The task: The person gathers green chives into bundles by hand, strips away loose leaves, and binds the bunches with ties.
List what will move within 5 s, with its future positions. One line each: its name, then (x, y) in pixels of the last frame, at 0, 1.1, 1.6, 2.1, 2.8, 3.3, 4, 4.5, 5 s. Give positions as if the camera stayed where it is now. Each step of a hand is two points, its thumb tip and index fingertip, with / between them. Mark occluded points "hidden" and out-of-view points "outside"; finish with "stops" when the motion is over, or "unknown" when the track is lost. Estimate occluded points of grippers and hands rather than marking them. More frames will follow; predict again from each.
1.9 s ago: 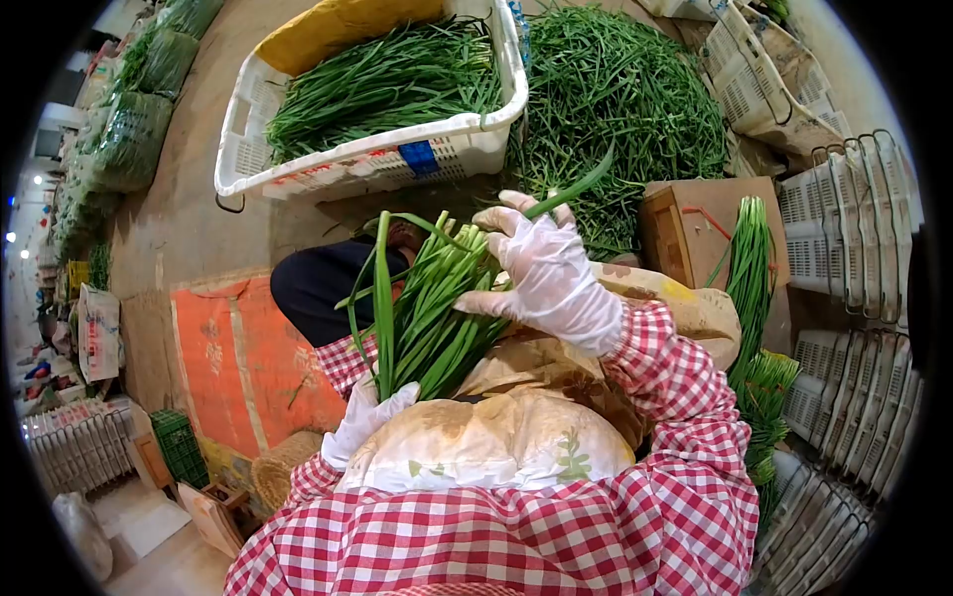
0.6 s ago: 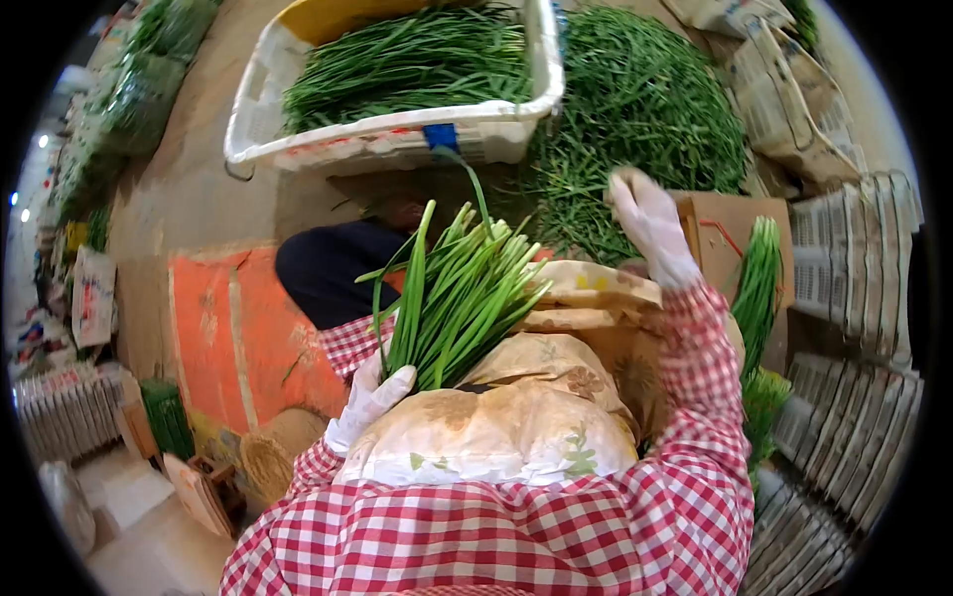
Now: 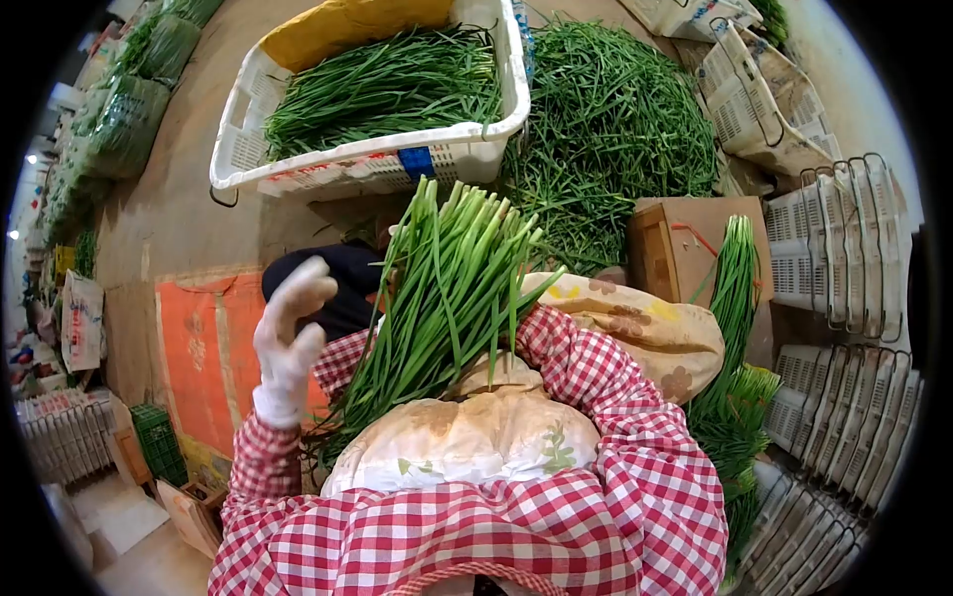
bunch of green chives: (439, 295) (414, 299) (411, 305) (423, 306) (414, 300) (430, 308) (440, 311) (468, 317) (458, 307)
left hand: (326, 329)/(309, 265) (392, 382)/(396, 358) (384, 370)/(399, 344) (390, 372)/(402, 349) (402, 365)/(409, 343) (416, 364)/(406, 325) (425, 377)/(402, 321) (438, 372)/(430, 314) (435, 375)/(414, 311)
right hand: (435, 271)/(426, 277) (465, 250)/(467, 222) (521, 214)/(548, 184) (541, 271)/(522, 252) (467, 286)/(464, 252) (442, 300)/(437, 222) (449, 219)/(450, 215) (454, 260)/(462, 225) (526, 127)/(541, 113)

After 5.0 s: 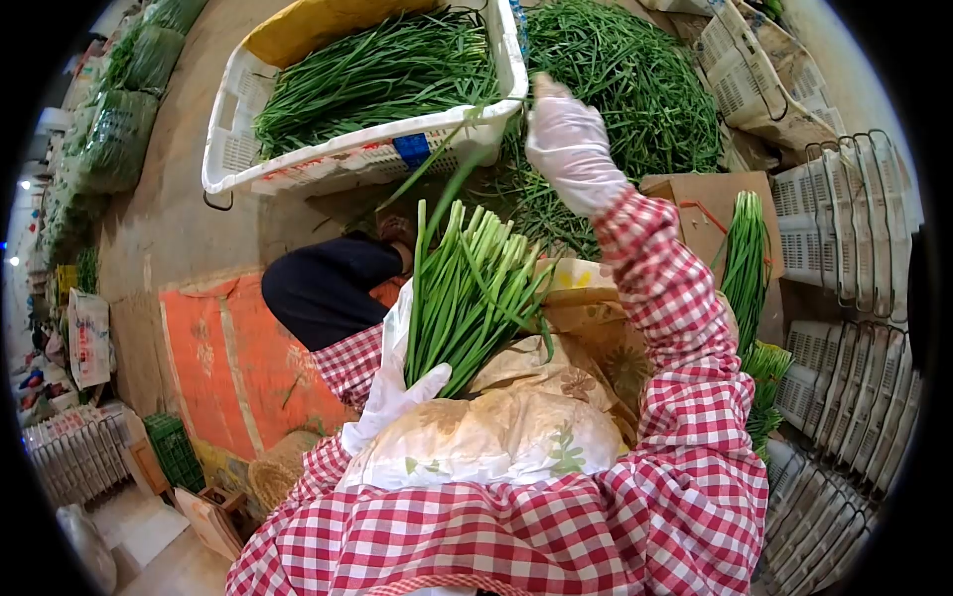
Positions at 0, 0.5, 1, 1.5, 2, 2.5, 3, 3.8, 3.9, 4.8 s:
bunch of green chives: (465, 301) (457, 300) (426, 297) (432, 297) (423, 299) (427, 295) (453, 292) (448, 293) (430, 296) (418, 297)
left hand: (444, 374)/(419, 307) (426, 358)/(427, 324) (382, 340)/(415, 333) (392, 348)/(417, 343) (386, 348)/(413, 340) (411, 364)/(424, 339) (432, 368)/(420, 315) (425, 370)/(428, 335) (395, 357)/(414, 337) (372, 370)/(401, 345)
right hand: (526, 108)/(540, 92) (480, 202)/(478, 201) (481, 292)/(503, 249) (589, 158)/(569, 148) (451, 227)/(454, 208) (450, 261)/(447, 251) (566, 90)/(584, 76) (461, 125)/(464, 149) (519, 93)/(513, 97) (561, 151)/(560, 170)

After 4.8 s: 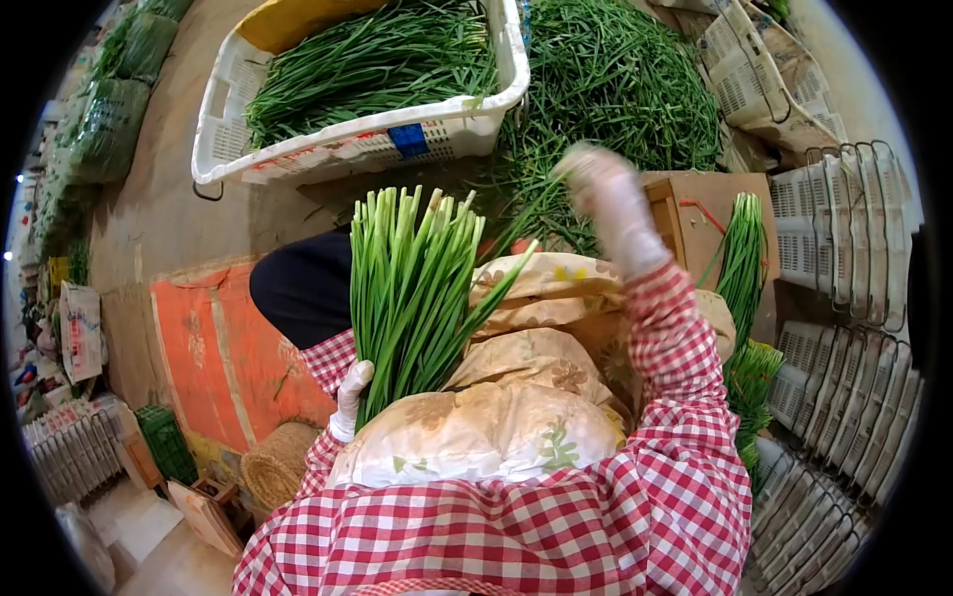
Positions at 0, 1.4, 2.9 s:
bunch of green chives: (412, 295) (501, 243) (854, 301)
left hand: (366, 370)/(395, 344) (427, 212)/(481, 168) (834, 196)/(816, 185)
right hand: (564, 149)/(562, 168) (504, 319)/(521, 244) (832, 350)/(858, 328)

